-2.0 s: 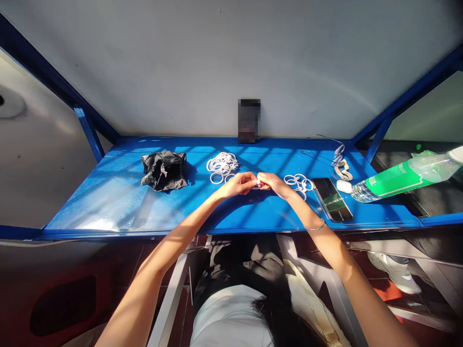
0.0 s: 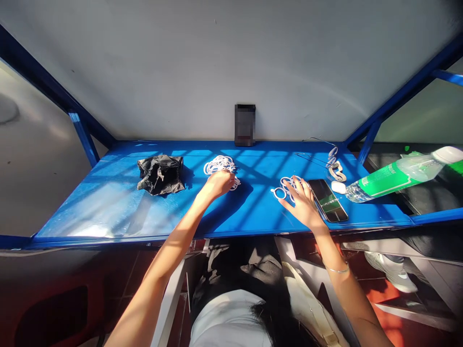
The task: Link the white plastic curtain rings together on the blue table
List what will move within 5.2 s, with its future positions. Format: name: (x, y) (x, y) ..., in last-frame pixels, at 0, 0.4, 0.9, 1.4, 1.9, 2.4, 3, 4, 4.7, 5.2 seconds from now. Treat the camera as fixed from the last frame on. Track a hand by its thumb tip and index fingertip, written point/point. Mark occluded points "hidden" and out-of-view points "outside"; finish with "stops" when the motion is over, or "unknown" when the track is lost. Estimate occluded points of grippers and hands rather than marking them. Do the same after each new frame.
white plastic curtain ring: (279, 193) (275, 186) (270, 186) (250, 179) (252, 181) (253, 182) (233, 167) hidden hidden hidden
white plastic curtain ring: hidden hidden hidden (283, 177) (283, 177) (283, 177) (279, 174) (249, 179) (251, 187) (253, 188)
left hand: (233, 180)/(232, 183) (240, 190)/(242, 186) (230, 192)/(234, 191) (252, 172)/(249, 180) (254, 178)/(249, 186) (253, 179)/(242, 186) (233, 172)/(232, 177) (248, 176)/(245, 181) (255, 183)/(249, 191) (256, 181)/(242, 192)
right hand: (280, 199)/(283, 182) (277, 192)/(274, 181) (271, 190)/(269, 192) (253, 176)/(254, 178) (253, 179)/(259, 186) (254, 176)/(266, 185) (273, 170)/(276, 174) (253, 186)/(252, 189) (251, 186)/(254, 186) (254, 187)/(258, 192)

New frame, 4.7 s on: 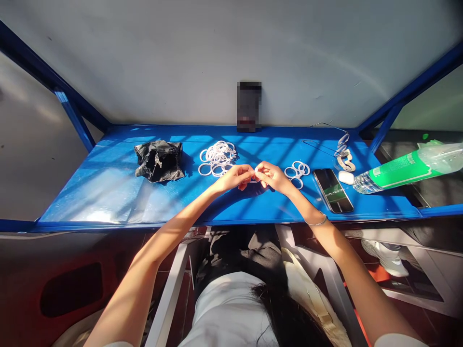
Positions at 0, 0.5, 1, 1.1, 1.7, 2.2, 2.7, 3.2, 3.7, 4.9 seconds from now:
white plastic curtain ring: (255, 176) (257, 177) (253, 168) (246, 162) hidden hidden hidden hidden hidden hidden
white plastic curtain ring: hidden (298, 183) (298, 183) (298, 183) (298, 179) (270, 175) (253, 175) (255, 173) (255, 172) (229, 148)
left hand: (258, 172)/(252, 180) (260, 170)/(245, 181) (253, 164)/(240, 177) (246, 160)/(239, 172) (226, 156)/(225, 156) (249, 165)/(251, 163) (258, 170)/(251, 178) (257, 173)/(254, 180) (256, 171)/(252, 177) (230, 156)/(232, 156)
right hand: (254, 175)/(257, 174) (257, 176)/(261, 181) (260, 172)/(255, 174) (261, 168)/(256, 165) (288, 177)/(296, 183) (271, 176)/(273, 178) (253, 167)/(260, 175) (255, 171)/(262, 177) (258, 168)/(259, 175) (282, 166)/(292, 173)

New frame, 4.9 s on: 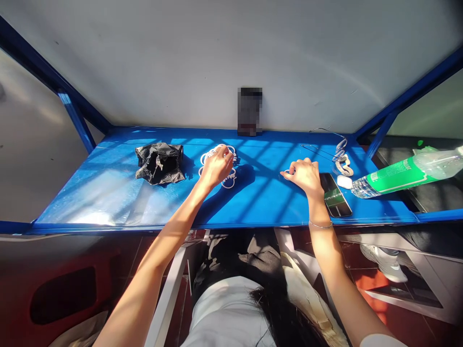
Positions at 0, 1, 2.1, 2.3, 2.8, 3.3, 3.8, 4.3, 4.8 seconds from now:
white plastic curtain ring: (287, 173) (252, 171) (253, 171) (239, 159) hidden hidden hidden hidden hidden
white plastic curtain ring: hidden (297, 170) (297, 170) (294, 169) (288, 169) (254, 171) (250, 178) (253, 175) (259, 181)
white plastic curtain ring: hidden (304, 174) (304, 174) (304, 174) (278, 174) (254, 175) stops
left hand: (231, 159)/(233, 160) (254, 170)/(251, 173) (251, 168)/(243, 179) (240, 164)/(238, 169) (226, 156)/(226, 158) (241, 164)/(240, 166) (254, 173)/(250, 176) (258, 178)/(254, 183) (261, 181)/(256, 192)
right hand: (282, 170)/(291, 177) (255, 175)/(256, 168) (259, 174)/(254, 175) (273, 165)/(269, 164) (283, 168)/(286, 172) (259, 178)/(257, 180) (254, 184)/(253, 183) (256, 176)/(257, 175) (260, 181)/(264, 186)

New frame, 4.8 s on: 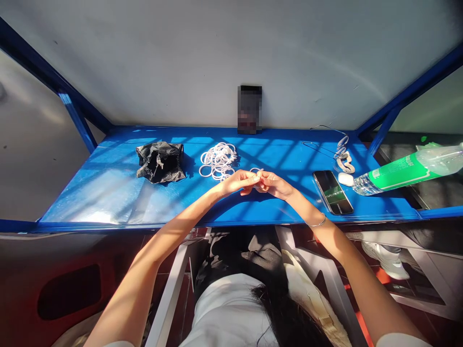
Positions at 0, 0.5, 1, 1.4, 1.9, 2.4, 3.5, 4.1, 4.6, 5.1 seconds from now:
pile of white plastic curtain rings: (218, 159) (218, 159) (218, 159) (218, 159) (218, 159) (218, 159) (218, 159) (216, 159) (247, 163) (271, 169)
white plastic curtain ring: (259, 178) (256, 171) (222, 145) hidden hidden hidden hidden hidden hidden hidden
white plastic curtain ring: (255, 172) (255, 172) (255, 173) (258, 175) (253, 176) (249, 167) (244, 166) (244, 166) hidden hidden
left hand: (261, 178)/(256, 189) (256, 165)/(246, 178) (226, 150)/(226, 154) (228, 153)/(229, 152) (258, 171)/(254, 174) (259, 172)/(252, 180) (223, 156)/(222, 156) (187, 134)/(190, 140) (208, 144)/(209, 151) (234, 160)/(234, 156)
right hand: (260, 179)/(264, 183) (263, 170)/(262, 175) (259, 172)/(266, 175) (260, 172)/(262, 175) (257, 174)/(258, 175) (257, 173)/(256, 177) (266, 163)/(261, 160) (202, 179)/(194, 164) (227, 170)/(226, 159) (254, 162)/(252, 151)

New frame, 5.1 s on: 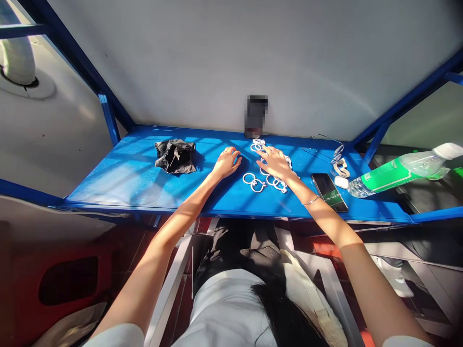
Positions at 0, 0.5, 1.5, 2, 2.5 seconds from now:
left hand: (241, 159)/(241, 156) (245, 165)/(244, 156) (245, 167)/(244, 157) (243, 166)/(244, 156) (245, 187)/(248, 184)

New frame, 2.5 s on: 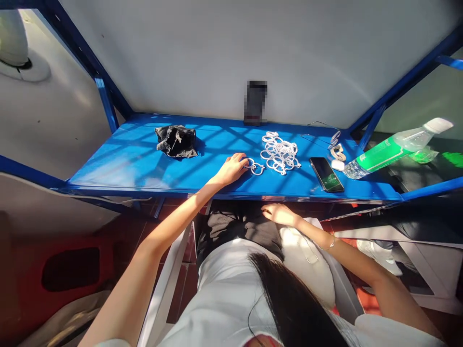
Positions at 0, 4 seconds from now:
left hand: (246, 169)/(248, 167) (255, 167)/(255, 164)

